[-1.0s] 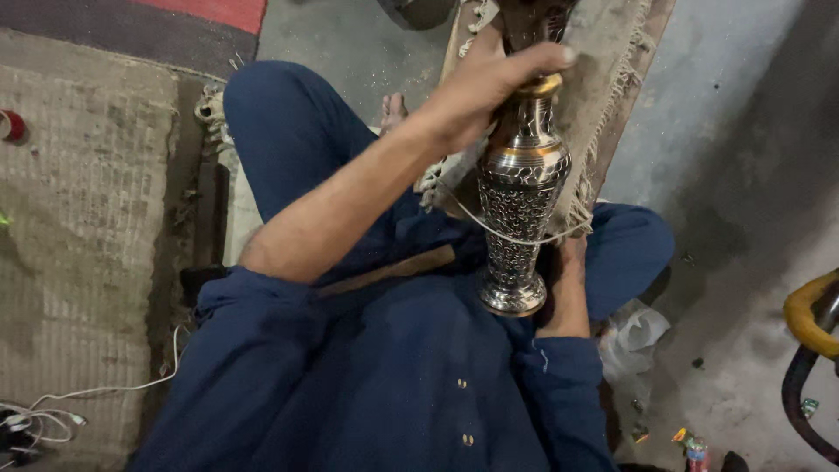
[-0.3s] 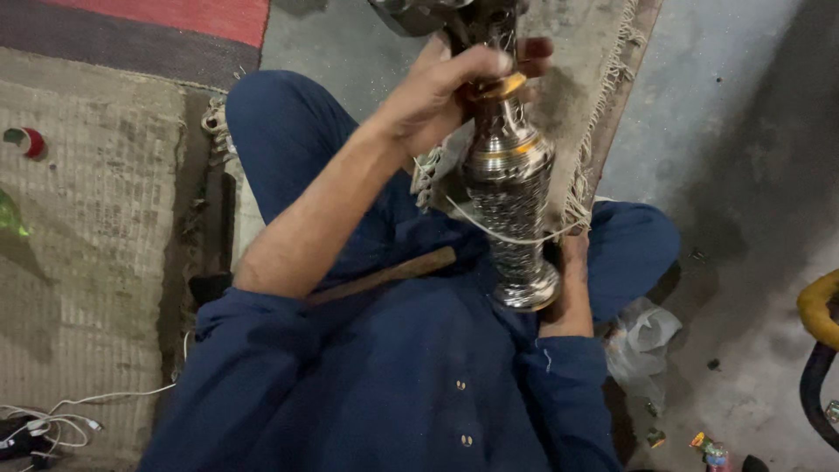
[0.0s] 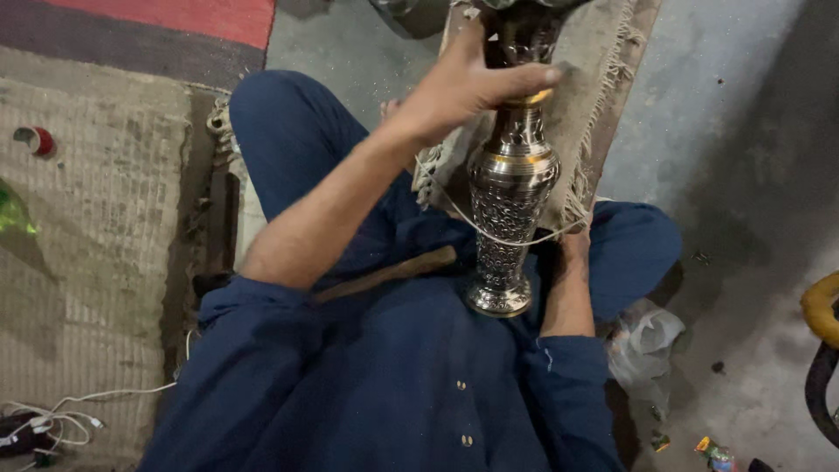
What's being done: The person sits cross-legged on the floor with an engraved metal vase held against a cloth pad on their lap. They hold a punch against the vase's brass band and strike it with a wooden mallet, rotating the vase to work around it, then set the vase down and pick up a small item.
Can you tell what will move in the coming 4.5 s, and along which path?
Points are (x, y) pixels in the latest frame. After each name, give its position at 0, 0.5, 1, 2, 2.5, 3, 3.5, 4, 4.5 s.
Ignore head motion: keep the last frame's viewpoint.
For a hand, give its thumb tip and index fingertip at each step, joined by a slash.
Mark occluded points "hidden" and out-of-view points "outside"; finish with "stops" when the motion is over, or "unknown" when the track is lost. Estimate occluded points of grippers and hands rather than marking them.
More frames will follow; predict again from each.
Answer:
engraved metal vase: (513, 177) (515, 169) (376, 114) outside outside outside (155, 7) (158, 62) (149, 68)
crumpled white cloth: hidden hidden hidden hidden outside outside outside (312, 82) (285, 132)
small dark metal punch: hidden hidden hidden hidden hidden hidden outside (280, 34) hidden
left hand: (546, 79)/(531, 11) (586, 49)/outside outside outside outside outside outside (90, 58)/outside (47, 83)/(49, 105)
right hand: (551, 165)/(559, 140) (566, 171)/(574, 154) (583, 135)/(592, 117) outside outside outside outside (296, 48)/(261, 21) (241, 95)/(180, 74)

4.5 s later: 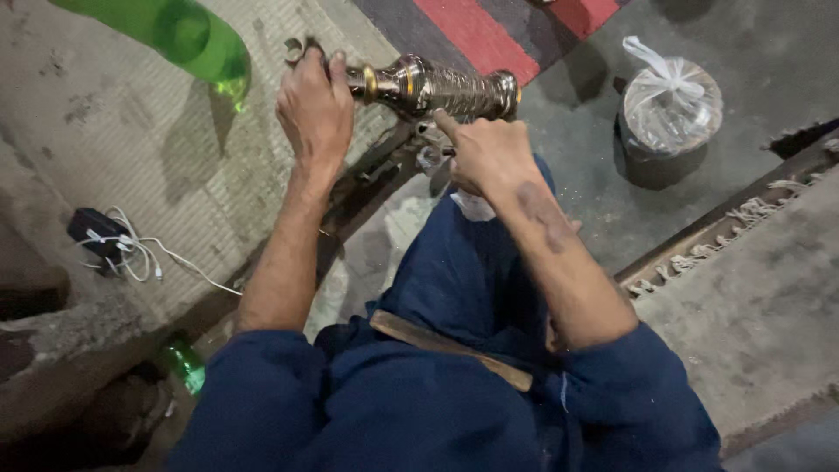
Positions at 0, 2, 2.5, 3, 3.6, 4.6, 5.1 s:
engraved metal vase: (413, 85) hidden hidden outside hidden hidden hidden
crumpled white cloth: (472, 206) (436, 100) outside (630, 275) (572, 436) (612, 168) (577, 152)
small dark metal punch: hidden (452, 31) (568, 125) (699, 232) (614, 449) hidden hidden
right hand: (465, 157)/(433, 107) (436, 36)/outside outside (675, 232)/(652, 194) (621, 426)/(650, 394) outside unknown

